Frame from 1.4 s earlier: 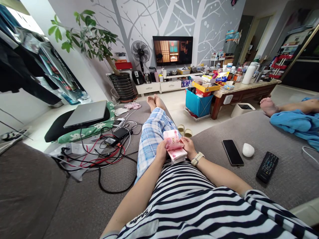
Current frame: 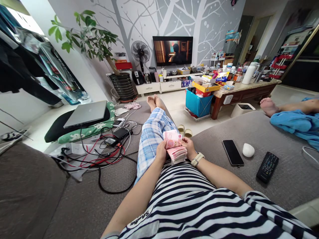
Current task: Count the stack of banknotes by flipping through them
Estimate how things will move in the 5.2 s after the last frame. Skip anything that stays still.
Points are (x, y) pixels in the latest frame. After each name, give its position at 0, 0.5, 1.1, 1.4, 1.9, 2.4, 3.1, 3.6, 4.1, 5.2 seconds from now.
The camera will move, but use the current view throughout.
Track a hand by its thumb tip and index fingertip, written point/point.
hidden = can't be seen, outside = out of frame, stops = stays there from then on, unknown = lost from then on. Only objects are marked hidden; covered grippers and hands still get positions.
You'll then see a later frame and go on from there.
left hand: (167, 140)/(170, 142) (167, 140)/(169, 142) (168, 141)/(170, 141) (171, 141)/(171, 141) (167, 139)/(170, 140) (167, 139)/(170, 140) (167, 139)/(170, 140) (171, 140)/(173, 141) (166, 140)/(171, 139) (165, 146)/(168, 146)
right hand: (178, 140)/(181, 143) (178, 140)/(181, 143) (180, 138)/(181, 143) (178, 139)/(182, 142) (179, 140)/(181, 143) (179, 140)/(181, 143) (178, 140)/(181, 143) (178, 139)/(179, 140) (178, 137)/(180, 140) (176, 147)/(176, 144)

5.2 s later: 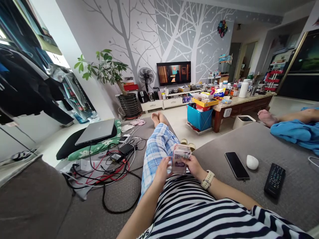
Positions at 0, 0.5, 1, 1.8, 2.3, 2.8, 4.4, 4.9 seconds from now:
stack of banknotes: (180, 160) (187, 155) (182, 159) (172, 166) (170, 164) (171, 165) (165, 122) (177, 113)
left hand: (169, 158)/(172, 159) (170, 158)/(175, 164) (172, 153)/(175, 151) (166, 156)/(167, 146) (163, 155)/(171, 150) (167, 158)/(174, 152) (164, 118)/(167, 114) (176, 114)/(177, 113)
right hand: (180, 159)/(180, 156) (188, 152)/(189, 151) unknown

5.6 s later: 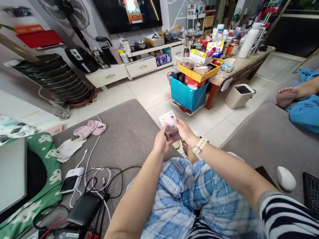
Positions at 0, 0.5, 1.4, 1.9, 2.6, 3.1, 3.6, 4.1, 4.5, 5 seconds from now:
stack of banknotes: (170, 127) (180, 124) (174, 134) (169, 133) (165, 134) (176, 138) (180, 140) (179, 129) (180, 131) (179, 132)
left hand: (167, 125)/(171, 126) (178, 122)/(181, 122) (175, 131)/(177, 126) (171, 133)/(173, 123) (164, 132)/(169, 123) (179, 137)/(180, 134) (180, 140)/(182, 137) (177, 130)/(178, 130) (177, 131)/(181, 133) (181, 134)/(182, 135)
right hand: (172, 119)/(170, 124) (182, 116)/(179, 119) (177, 132)/(179, 124) (176, 134)/(177, 121) (174, 143)/(169, 146) (178, 134)/(177, 135) (179, 131)/(180, 134) (182, 126)/(181, 129) (183, 124)/(180, 127) (180, 126)/(177, 129)

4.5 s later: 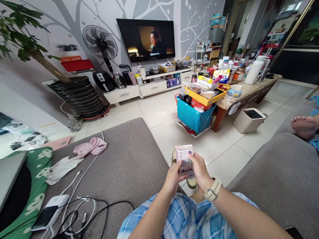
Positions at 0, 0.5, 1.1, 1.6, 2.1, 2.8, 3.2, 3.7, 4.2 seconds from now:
stack of banknotes: (185, 161) (183, 163) (180, 162) (179, 162) (178, 161) (177, 161) (180, 168) stops
left hand: (181, 160)/(185, 162) (185, 166)/(187, 166) (178, 163)/(182, 163) (176, 162)/(178, 162) (174, 162)/(178, 161) (175, 163)/(178, 160) (177, 162)/(179, 160) (179, 163)/(180, 160) (174, 161)/(179, 158)
right hand: (188, 154)/(185, 156) (185, 155)/(181, 157) (187, 154)/(182, 159) (186, 154)/(188, 159) (184, 156)/(187, 162) (185, 156)/(184, 163) (185, 154)/(185, 163) (184, 157)/(188, 160) (184, 157)/(185, 161)

